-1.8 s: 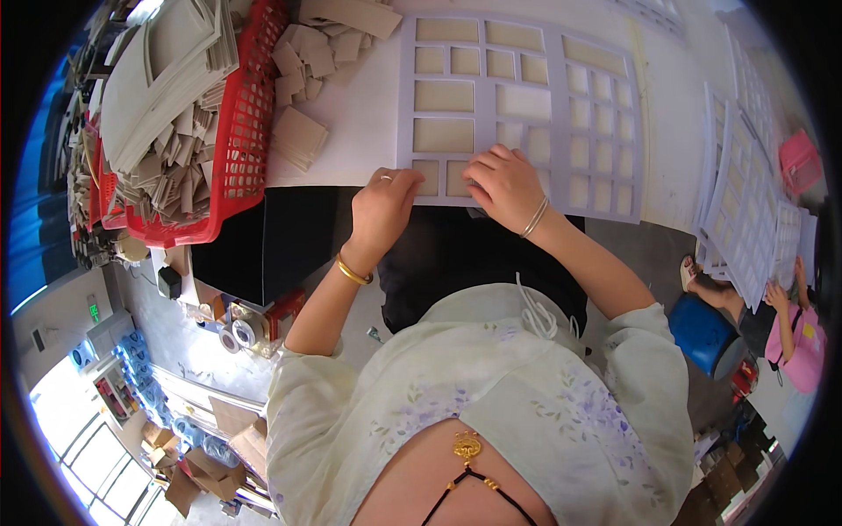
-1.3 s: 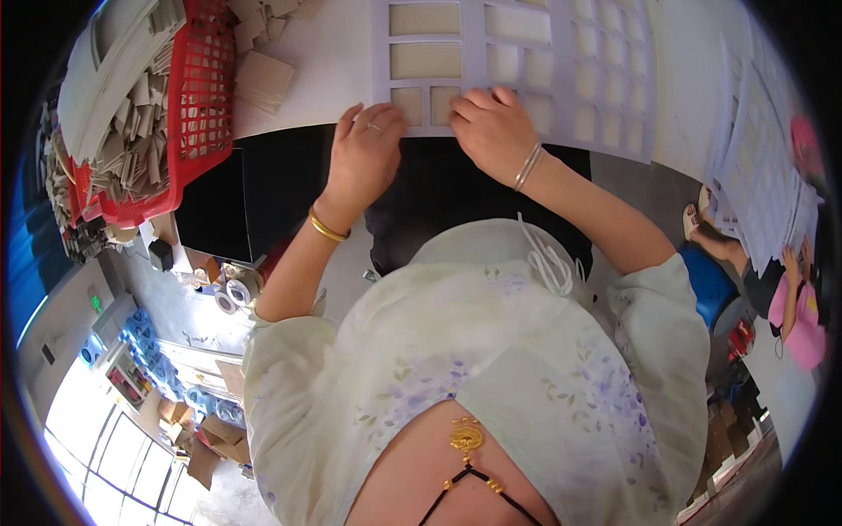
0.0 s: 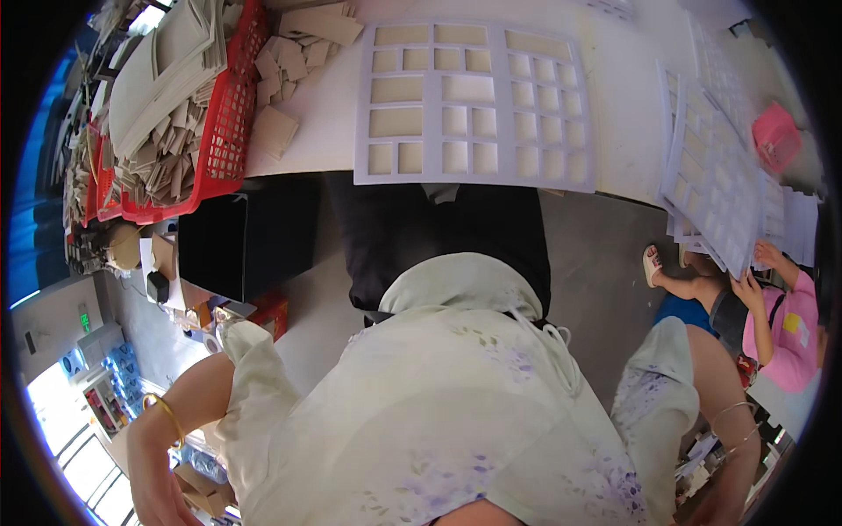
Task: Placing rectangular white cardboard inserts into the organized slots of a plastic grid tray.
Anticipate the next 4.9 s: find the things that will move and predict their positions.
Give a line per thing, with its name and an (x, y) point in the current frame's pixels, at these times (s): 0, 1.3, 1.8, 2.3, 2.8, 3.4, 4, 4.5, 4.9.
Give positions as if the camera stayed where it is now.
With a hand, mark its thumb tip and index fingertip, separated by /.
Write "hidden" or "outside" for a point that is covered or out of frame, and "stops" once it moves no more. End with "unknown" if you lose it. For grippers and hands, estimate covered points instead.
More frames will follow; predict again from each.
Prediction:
white plastic grid tray: (474, 105) (555, 91) (714, 178) (711, 160) stops
stack of white plastic grid trays: (608, 7) (608, 7) (608, 7) (608, 7) outside (515, 72) (487, 79) stops
left hand: (192, 494)/(211, 503) (449, 174)/(455, 168) (445, 88)/(444, 81) (464, 10)/outside (473, 9)/outside (413, 163)/(396, 128) (369, 158)/(363, 134) (376, 137)/(371, 113) (369, 141)/(371, 121)
right hand: (755, 432)/(748, 446) (652, 131)/(647, 123) (741, 251)/(738, 251) (659, 50)/(675, 49) (627, 41)/(634, 49) (620, 177)/(629, 177) (613, 123)/(633, 98) (360, 49)/(358, 23) (357, 26)/(355, 22)

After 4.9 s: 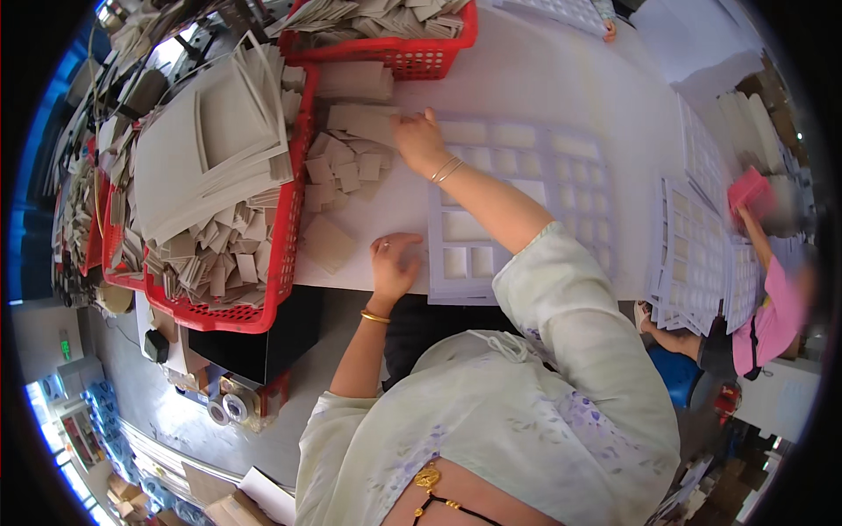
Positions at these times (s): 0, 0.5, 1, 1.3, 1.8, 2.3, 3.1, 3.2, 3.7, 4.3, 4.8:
long cardboard insert: (366, 124) (569, 131) (568, 142) (570, 142) (568, 142) (573, 142) (575, 143) (580, 159) stops
left hand: (413, 258)/(418, 241) (405, 253)/(407, 237) (411, 252)/(407, 227) (410, 253)/(407, 229) (410, 253)/(406, 229) (410, 252)/(406, 227) (413, 253)/(409, 227) (414, 252)/(410, 227) (416, 253)/(414, 227) (427, 265)/(425, 238) (293, 252)/(290, 239)
right hand: (404, 133)/(402, 128) (583, 153)/(579, 127) (592, 148)/(574, 136) (592, 146)/(575, 135) (585, 151)/(568, 137) (581, 153)/(570, 139) (573, 158)/(574, 148) (588, 159)/(593, 149) (603, 239)/(606, 233) (619, 258)/(625, 249) (603, 181)/(606, 161)

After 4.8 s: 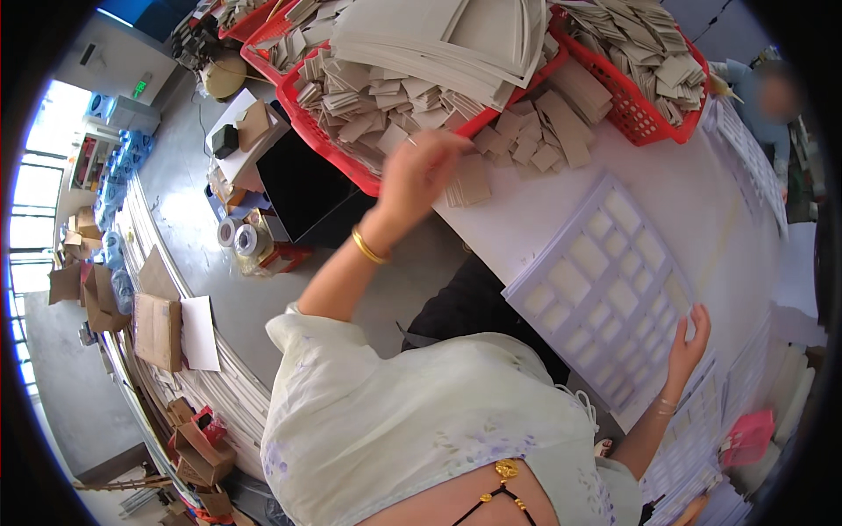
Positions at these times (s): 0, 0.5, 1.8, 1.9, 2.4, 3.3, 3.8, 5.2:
rectangular cardboard insert: hidden hidden hidden hidden (667, 103) (604, 211) (611, 279) (612, 210)
rectangular cardboard insert: hidden hidden hidden hidden (668, 103) (607, 211) (612, 279) (634, 246)
left hand: (451, 159)/(461, 147) (453, 186)/(461, 179) (479, 251)/(484, 246) unknown
right hand: (683, 317)/(695, 305) (542, 197)/(551, 173) (658, 79)/(666, 69) (655, 82)/(660, 71) (678, 107)/(681, 105) (638, 219)/(631, 216) (631, 295)/(627, 286) (649, 255)/(650, 248)

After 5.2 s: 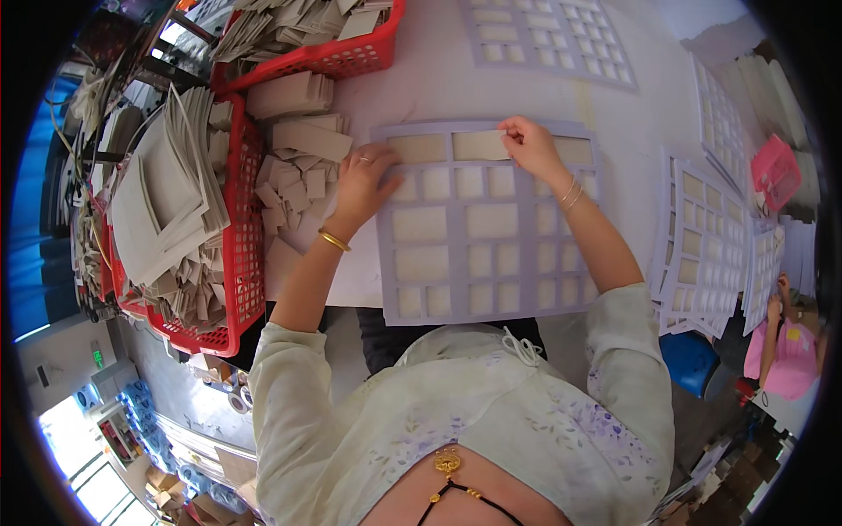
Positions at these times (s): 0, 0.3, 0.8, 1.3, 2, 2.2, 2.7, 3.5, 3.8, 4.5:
small cardboard insert: hidden hidden hidden hidden hidden (200, 275) (184, 285) (400, 182) stops
small cardboard insert: hidden hidden hidden hidden hidden hidden (242, 262) (484, 175) (464, 175) (452, 176)
small cardboard insert: hidden hidden hidden hidden hidden hidden (237, 267) (483, 185) (464, 183) (464, 181)
left hand: (396, 178)/(393, 156) (401, 175)/(399, 158) (353, 246)/(343, 228) (230, 288)/(215, 277) (207, 274)/(200, 270) (201, 277)/(191, 265) (182, 288)/(172, 282) (392, 174)/(394, 163) (401, 174)/(399, 164) (441, 191)/(451, 178)
right hand: (502, 139)/(499, 130) (488, 150)/(489, 149) (496, 138)/(502, 137) (270, 239)/(265, 231) (253, 280)/(243, 272) (232, 276)/(230, 268) (257, 257)/(248, 241) (495, 173)/(499, 158) (478, 170)/(481, 159) (475, 166)/(472, 170)

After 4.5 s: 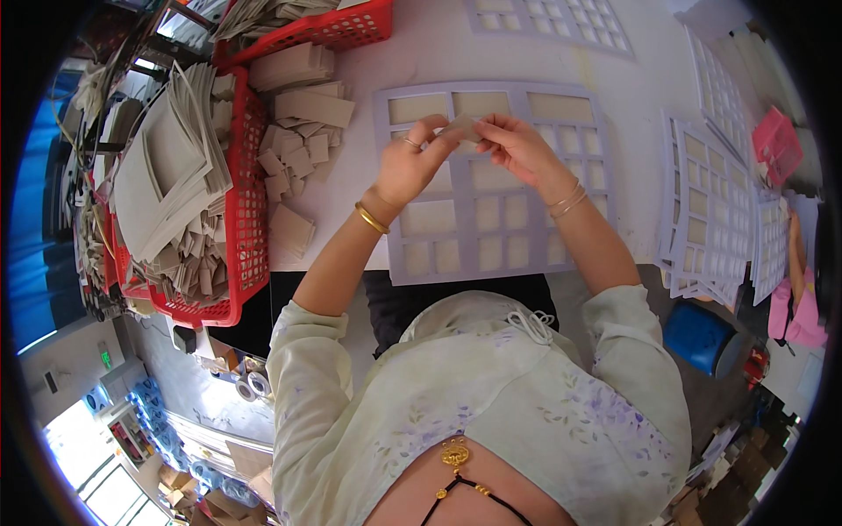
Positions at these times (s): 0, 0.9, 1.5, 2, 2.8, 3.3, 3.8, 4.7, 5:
small cardboard insert: (457, 130) (441, 140) stops
small cardboard insert: hidden hidden hidden hidden (488, 139) (506, 135) stops
left hand: (447, 146)/(456, 131) (433, 131)/(437, 128) (236, 237)/(233, 230) (205, 286)/(202, 288) (414, 213)/(407, 202) (358, 251)/(351, 243) (317, 256)/(305, 248) (328, 232)/(303, 221) (327, 237)/(303, 227)
right hand: (480, 121)/(476, 126) (478, 133)/(476, 126) (496, 155)/(483, 146) (495, 153)/(478, 143) (500, 138)/(500, 129) (512, 127)/(508, 122) (517, 134)/(520, 134) (315, 212)/(309, 194) (319, 208)/(312, 192)

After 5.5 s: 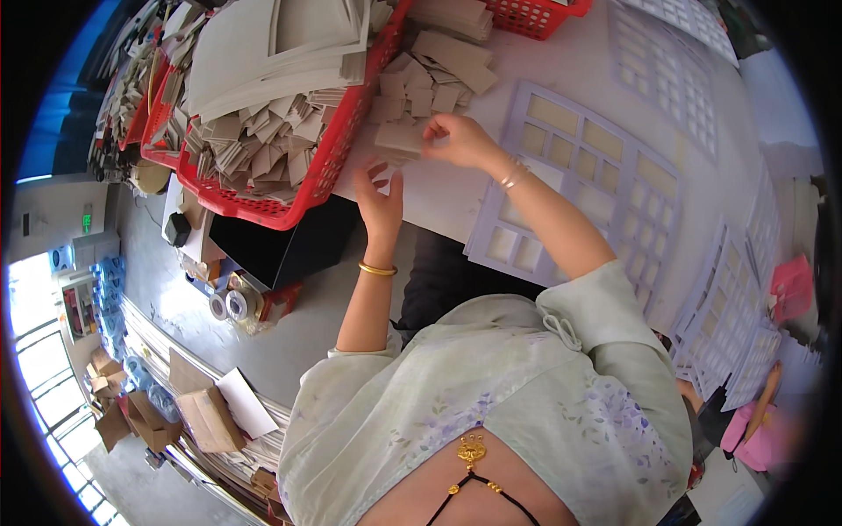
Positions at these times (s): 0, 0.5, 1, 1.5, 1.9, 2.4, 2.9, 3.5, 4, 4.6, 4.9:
wide cardboard insert: (400, 141) (506, 183) (523, 211) stops
wide cardboard insert: (400, 137) (510, 178) (575, 169) (534, 175) (528, 174) (530, 176) (524, 174) stops
small cardboard insert: hidden hidden hidden hidden hidden hidden hidden (400, 92) (473, 203) (495, 244) (496, 242)
small cardboard insert: hidden hidden hidden hidden hidden hidden (444, 97) (441, 88) (534, 198) (526, 255) (527, 251)
left hand: (402, 176)/(378, 155) (501, 202)/(488, 154) (504, 226)/(516, 190) (506, 226)/(512, 188) (494, 232)/(496, 208) (508, 213)/(515, 186) (473, 150)/(475, 135) (413, 114)/(412, 98) (465, 201)/(467, 189) (495, 234)/(501, 226) (488, 245)/(496, 235)
right hand: (427, 155)/(434, 139) (533, 209)/(535, 189) (585, 201)/(589, 185) (558, 198)/(558, 174) (549, 199)/(548, 176) (557, 191)/(555, 181) (556, 204)/(547, 194) (445, 110)/(444, 103) (542, 195)/(544, 187) (529, 251)/(527, 239) (529, 257)/(527, 245)

